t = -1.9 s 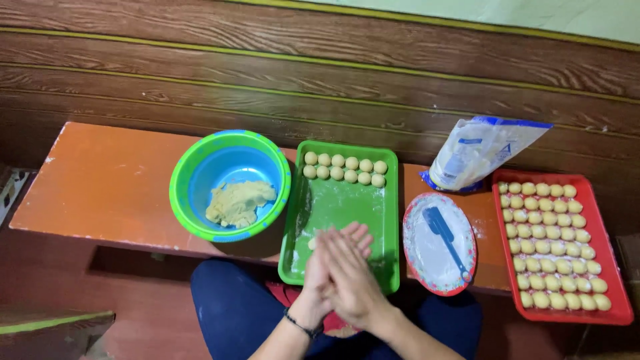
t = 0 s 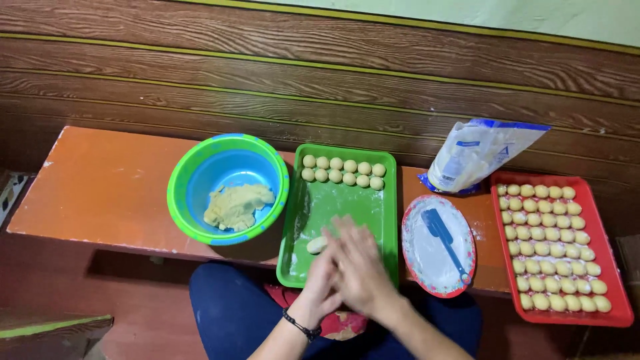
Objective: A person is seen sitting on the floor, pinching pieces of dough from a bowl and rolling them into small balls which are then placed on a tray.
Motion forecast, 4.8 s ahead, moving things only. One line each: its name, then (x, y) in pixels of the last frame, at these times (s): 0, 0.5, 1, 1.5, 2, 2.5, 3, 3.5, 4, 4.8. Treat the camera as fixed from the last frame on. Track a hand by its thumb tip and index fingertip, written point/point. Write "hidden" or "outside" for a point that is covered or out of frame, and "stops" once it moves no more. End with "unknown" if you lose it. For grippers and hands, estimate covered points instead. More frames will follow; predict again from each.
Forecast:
round dough ball: hidden hidden hidden hidden (342, 249) (332, 247) (323, 207) (302, 182) stops
oblong piece of dough: (318, 244) (318, 244) (318, 244) (318, 244) (318, 244) (318, 244) (318, 244) (318, 244) (318, 244) (329, 221)
left hand: (336, 236)/(358, 231) (346, 230)/(368, 215) (337, 242)/(363, 226) (329, 248)/(362, 239) (340, 229)/(348, 232) (321, 225)/(350, 220) (325, 250)/(327, 238) (332, 271)/(333, 261) (333, 270)/(334, 261) (333, 235)/(327, 224)
right hand: (329, 264)/(323, 228) (334, 255)/(334, 216) (332, 253)/(331, 220) (310, 288)/(303, 247) (382, 214)/(379, 182) (338, 261)/(335, 233) (323, 217)/(328, 201) (307, 192)/(312, 179) (310, 195)/(313, 177) (385, 235)/(382, 222)

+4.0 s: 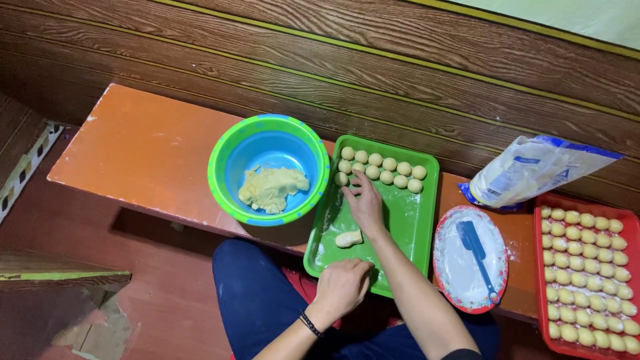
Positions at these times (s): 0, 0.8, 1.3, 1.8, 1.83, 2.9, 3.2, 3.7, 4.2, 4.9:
oblong piece of dough: (348, 239) (364, 221) (373, 222) (382, 222) (380, 221) (379, 217) (381, 210) (387, 206) (412, 254) (395, 253)
blue plastic spatula: (475, 251) (475, 251) (476, 245) (444, 248) (432, 243) (376, 223) (376, 216) (468, 264) (480, 278) (480, 278)
left hand: (365, 273)/(368, 264) (365, 236)/(360, 223) (403, 249)/(387, 220) (372, 226)/(365, 220) (370, 225)/(363, 219) (370, 230)/(363, 222) (361, 220)/(357, 213) (382, 220)/(385, 200) (403, 251)/(407, 244) (402, 262)/(399, 253)
right hand: (345, 190)/(352, 172) (420, 245)/(419, 231) (481, 266)/(484, 250) (439, 263)/(443, 259) (427, 261)/(432, 258) (378, 237)/(378, 236) (378, 228)/(377, 232) (467, 290)/(483, 263) (424, 267)/(421, 240) (406, 255)/(403, 242)

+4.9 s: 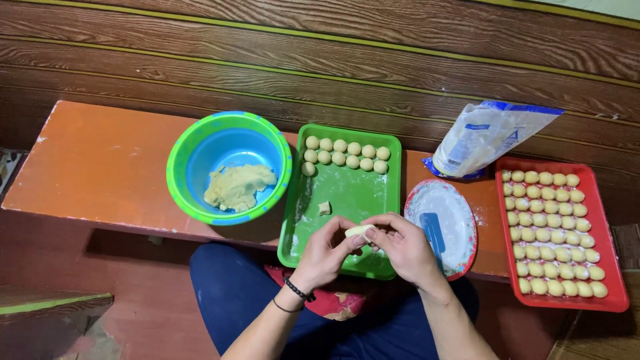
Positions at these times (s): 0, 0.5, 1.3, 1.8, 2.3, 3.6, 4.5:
oblong piece of dough: (359, 232) (355, 231) (352, 241) (348, 241) (349, 248) (351, 239) (360, 233)
left hand: (363, 238)/(360, 231) (363, 240)/(360, 241) (350, 234)/(353, 237) (346, 231)/(343, 223) (347, 234)/(348, 235) (347, 233)/(348, 233) (355, 240)/(359, 240)
right hand: (368, 232)/(364, 220) (362, 232)/(356, 226) (355, 232)/(355, 223) (358, 233)/(356, 228) (356, 236)/(352, 238) (358, 233)/(355, 230) (362, 233)/(354, 223)

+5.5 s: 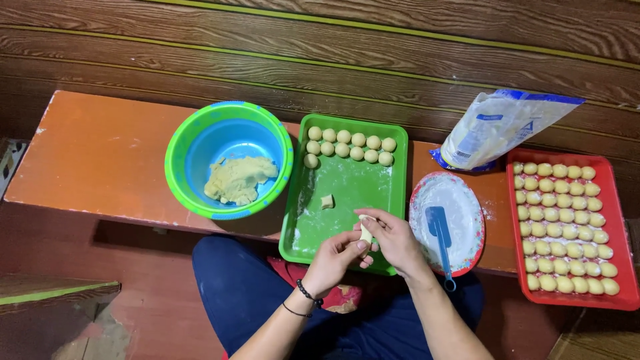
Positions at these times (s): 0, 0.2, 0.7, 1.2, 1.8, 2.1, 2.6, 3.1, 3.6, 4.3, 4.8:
oblong piece of dough: (367, 231) (367, 231) (360, 237) (359, 235) (334, 237) hidden hidden hidden (334, 244) hidden hidden
left hand: (366, 242)/(370, 234) (364, 241)/(370, 233) (356, 228)/(363, 233) (354, 225)/(359, 221) (320, 209)/(331, 228) (358, 228)/(375, 209) (339, 226)/(381, 217) (364, 243)/(380, 236) (327, 217)/(336, 220) (343, 232)/(373, 211) (362, 227)/(385, 206)
right hand: (363, 220)/(355, 211) (369, 215)/(355, 210) (360, 235)/(350, 218) (354, 240)/(350, 222) (362, 248)/(357, 231) (358, 251)/(354, 212) (328, 288)/(325, 231) (361, 223)/(368, 183) (365, 226)/(368, 192) (331, 276)/(329, 223) (354, 273)/(343, 215)

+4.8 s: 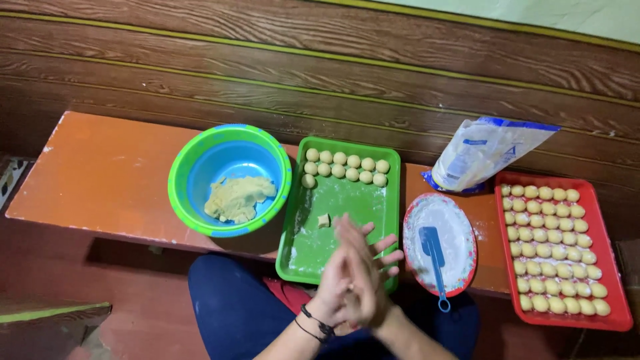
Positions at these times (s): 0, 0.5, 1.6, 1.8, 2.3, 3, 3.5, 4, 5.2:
oblong piece of dough: hidden hidden hidden (353, 268) (354, 269) (355, 271) (349, 281) (343, 293) hidden
left hand: (355, 242)/(376, 223) (344, 251)/(374, 273) (359, 281)/(358, 246) (365, 266)/(369, 236) (353, 258)/(375, 251) (348, 248)/(362, 228) (351, 265)/(360, 235) (331, 245)/(347, 219) (356, 267)/(373, 252)
right hand: (347, 283)/(337, 229) (342, 290)/(338, 246) (309, 332)/(304, 267) (370, 256)/(360, 224) (360, 258)/(357, 217) (371, 247)/(364, 211) (335, 285)/(331, 230) (333, 287)/(328, 233) (348, 263)/(347, 219)

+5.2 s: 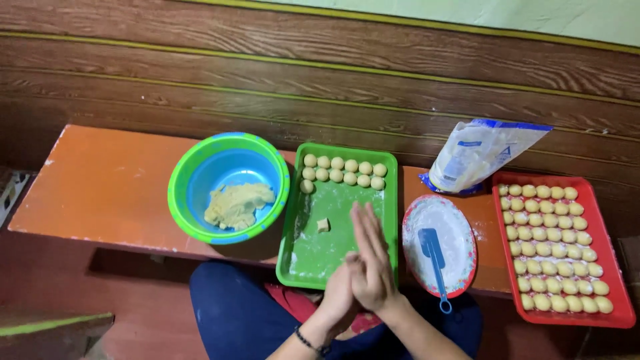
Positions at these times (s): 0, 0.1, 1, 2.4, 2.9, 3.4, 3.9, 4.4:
left hand: (356, 270)/(373, 255) (347, 252)/(372, 240) (354, 265)/(369, 235) (346, 243)/(353, 245) (352, 250)/(350, 249) (357, 259)/(356, 235) (344, 237)/(345, 228) (350, 236)/(351, 233)
right hand: (346, 265)/(344, 222) (336, 279)/(335, 226) (336, 289)/(331, 236) (355, 259)/(356, 235) (361, 258)/(356, 231) (370, 243)/(358, 234) (357, 247)/(350, 228) (354, 251)/(351, 231)

